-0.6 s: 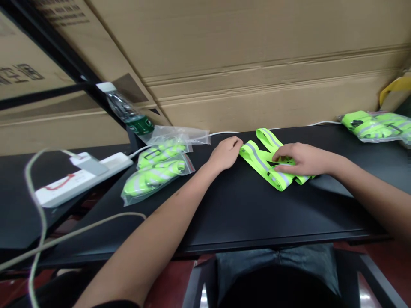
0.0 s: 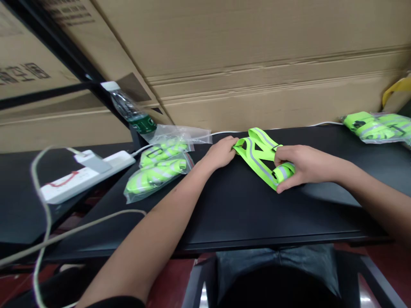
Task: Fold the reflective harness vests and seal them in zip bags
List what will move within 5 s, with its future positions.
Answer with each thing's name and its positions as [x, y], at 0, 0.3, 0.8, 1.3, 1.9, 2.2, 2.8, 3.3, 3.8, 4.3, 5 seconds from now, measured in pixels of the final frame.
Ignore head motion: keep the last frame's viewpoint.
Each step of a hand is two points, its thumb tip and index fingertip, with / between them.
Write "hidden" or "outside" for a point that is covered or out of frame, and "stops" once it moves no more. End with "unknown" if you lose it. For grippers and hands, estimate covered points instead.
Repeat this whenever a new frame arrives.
neon green reflective harness vest: [263, 158] [262, 164] [259, 148] [268, 155] [273, 163] [277, 173] [272, 176] [276, 179] [274, 175] [276, 174] [272, 174]
left hand: [234, 149]/[242, 147] [226, 144]/[231, 138] [247, 143]/[244, 133] [267, 175]/[257, 162] [266, 217]/[270, 197] [267, 198]/[260, 176] [232, 192]/[214, 162] [249, 208]/[243, 193] [275, 219]/[269, 192] [295, 214]/[294, 197] [294, 180]/[286, 174]
right hand: [278, 195]/[278, 173] [280, 185]/[279, 173] [270, 163]/[274, 152] [281, 169]/[282, 161] [291, 213]/[282, 188] [307, 206]/[295, 192] [322, 188]/[324, 175] [356, 201]/[354, 187] [329, 207]/[322, 183] [321, 216]/[311, 186] [299, 220]/[297, 182]

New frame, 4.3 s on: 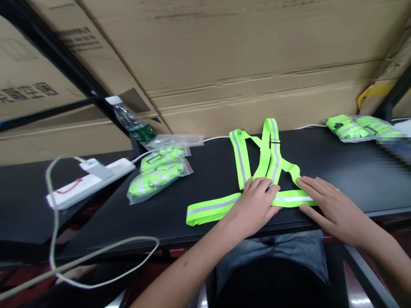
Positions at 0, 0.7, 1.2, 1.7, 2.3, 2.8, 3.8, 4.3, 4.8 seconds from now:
neon green reflective harness vest: [263, 173] [260, 173] [258, 173] [256, 173] [252, 176] stops
left hand: [280, 206]/[279, 192] [279, 177]/[273, 173] [284, 177]/[281, 177] [286, 182]/[278, 172] [246, 150]/[234, 147] [246, 160]/[236, 161] [247, 167]/[232, 151] [235, 165]/[233, 143] [237, 145]/[223, 136]
right hand: [302, 207]/[293, 181] [282, 210]/[281, 179] [290, 187]/[283, 178] [261, 143]/[263, 142] [250, 146]/[263, 136] [250, 146]/[261, 138] [247, 176]/[244, 152] [246, 174]/[245, 150] [245, 175]/[241, 162]

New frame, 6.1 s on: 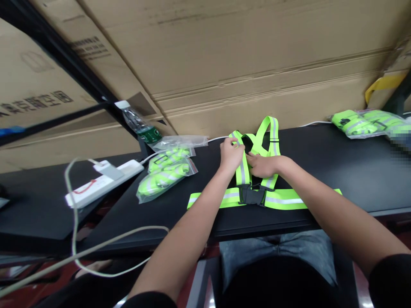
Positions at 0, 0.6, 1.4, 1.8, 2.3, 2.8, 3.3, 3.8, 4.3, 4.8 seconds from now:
left hand: [240, 147]/[238, 140] [246, 154]/[253, 151] [256, 157]/[253, 151] [259, 145]/[262, 150] [270, 141]/[264, 148] [270, 143]/[269, 148] [271, 145]/[273, 147] [266, 143]/[269, 146] [259, 150]/[254, 153] [269, 124]/[273, 133]
right hand: [252, 171]/[243, 160] [256, 161]/[258, 167] [272, 142]/[272, 139] [270, 141]/[270, 139] [272, 135]/[272, 133] [274, 130]/[275, 132] [274, 129]/[275, 131] [275, 130]/[276, 131] [272, 136]/[273, 135] [270, 132]/[269, 127]

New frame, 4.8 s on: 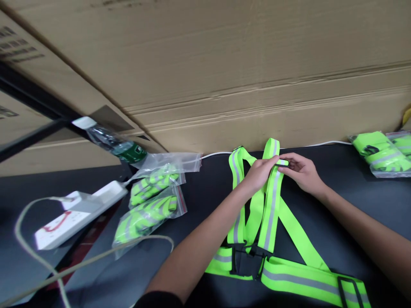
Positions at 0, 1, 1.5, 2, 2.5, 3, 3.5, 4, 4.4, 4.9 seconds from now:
neon green reflective harness vest: [262, 222] [263, 223] [261, 223] [264, 217] [264, 214] [265, 219] [266, 218] [266, 213] [265, 213] [277, 211]
left hand: [279, 157]/[282, 167] [272, 152]/[284, 157] [266, 149]/[279, 153] [268, 144]/[282, 150] [271, 149]/[273, 149] [274, 159]/[276, 155] [286, 250]/[275, 212] [276, 237]/[277, 225] [293, 265]/[279, 225] [304, 262]/[291, 223]
right hand: [280, 169]/[278, 158] [272, 183]/[285, 192] [269, 208]/[283, 210] [264, 201]/[283, 208] [275, 185]/[266, 175] [267, 191]/[270, 176] [266, 186]/[268, 163] [268, 176]/[270, 156] [305, 222]/[301, 208] unknown

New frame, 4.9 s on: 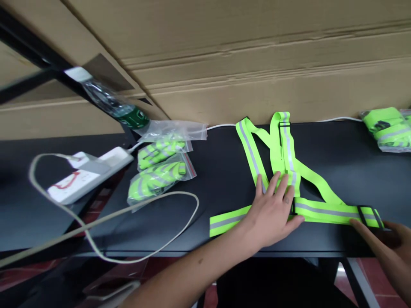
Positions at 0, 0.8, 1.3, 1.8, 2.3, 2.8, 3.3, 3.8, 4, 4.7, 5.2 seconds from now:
neon green reflective harness vest: [281, 176] [284, 165] [285, 166] [287, 167] [296, 161] [290, 163] [291, 162] [286, 165] [284, 164] [278, 161] [285, 172]
left hand: [305, 216]/[293, 187] [289, 209]/[295, 181] [280, 206]/[282, 175] [234, 213]/[241, 196] [305, 197]/[306, 189] [293, 199]/[298, 202] [300, 200]/[307, 193] [309, 217]/[306, 202] [307, 216]/[306, 198] [305, 215]/[309, 197] [307, 221]/[313, 211]

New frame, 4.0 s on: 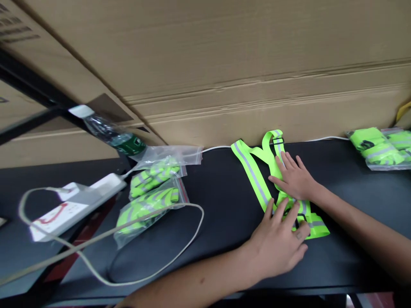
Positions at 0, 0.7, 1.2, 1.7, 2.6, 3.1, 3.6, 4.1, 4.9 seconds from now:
neon green reflective harness vest: [280, 187] [274, 184] [281, 196] [283, 206] [284, 205] [287, 206] [288, 207] [284, 199] [289, 213]
left hand: [306, 245]/[305, 224] [305, 244]/[307, 222] [307, 252]/[313, 238] [313, 273]/[314, 255] [315, 277]/[314, 258] [313, 282]/[313, 262] [312, 280]/[313, 259] [310, 279]/[308, 262] [276, 276]/[283, 263]
right hand: [268, 176]/[276, 157] [261, 164]/[263, 155] [243, 178]/[233, 165] [246, 166]/[249, 156] [250, 150]/[253, 147] [260, 136]/[261, 132] [262, 146]/[263, 147] [314, 271]/[297, 265] [314, 286]/[300, 270]

